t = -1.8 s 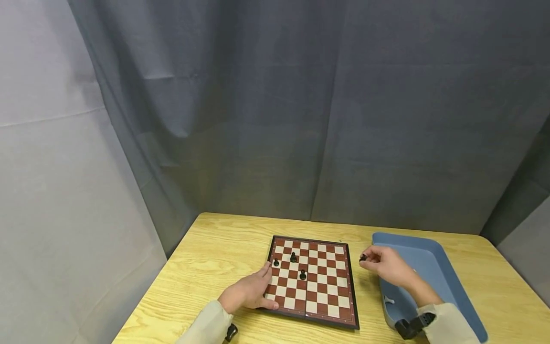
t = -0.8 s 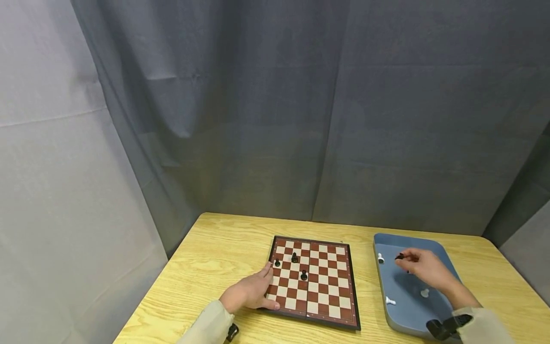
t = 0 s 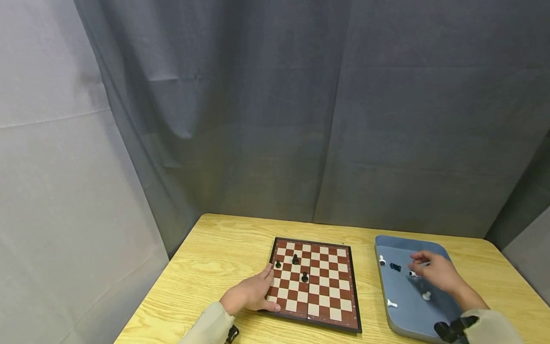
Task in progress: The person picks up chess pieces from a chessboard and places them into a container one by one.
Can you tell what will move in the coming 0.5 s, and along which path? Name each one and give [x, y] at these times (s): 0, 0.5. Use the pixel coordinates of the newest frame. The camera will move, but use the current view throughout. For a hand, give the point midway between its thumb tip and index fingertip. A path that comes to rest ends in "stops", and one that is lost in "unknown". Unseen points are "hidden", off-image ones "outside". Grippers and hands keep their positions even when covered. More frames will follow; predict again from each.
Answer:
right hand: [414, 258] [386, 257]

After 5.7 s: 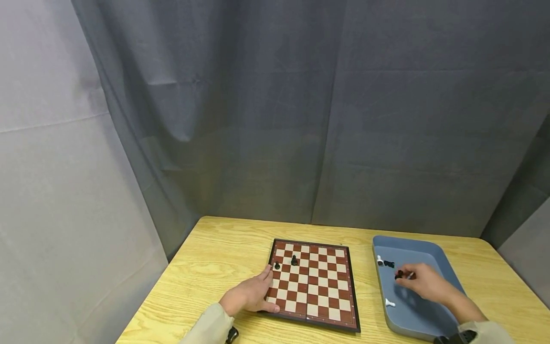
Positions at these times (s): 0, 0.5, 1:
black chess piece: [399, 275] [387, 290] [387, 290]
right hand: [398, 277] [395, 275] [370, 267]

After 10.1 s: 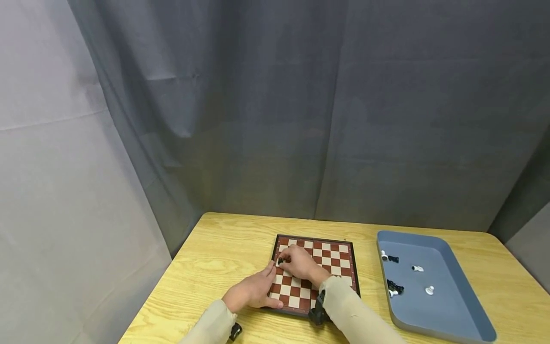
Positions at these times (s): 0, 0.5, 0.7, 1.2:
small black chess pawn: [282, 261] [292, 262] [300, 265] [317, 266]
right hand: [287, 260] [297, 261] [304, 264] [319, 264]

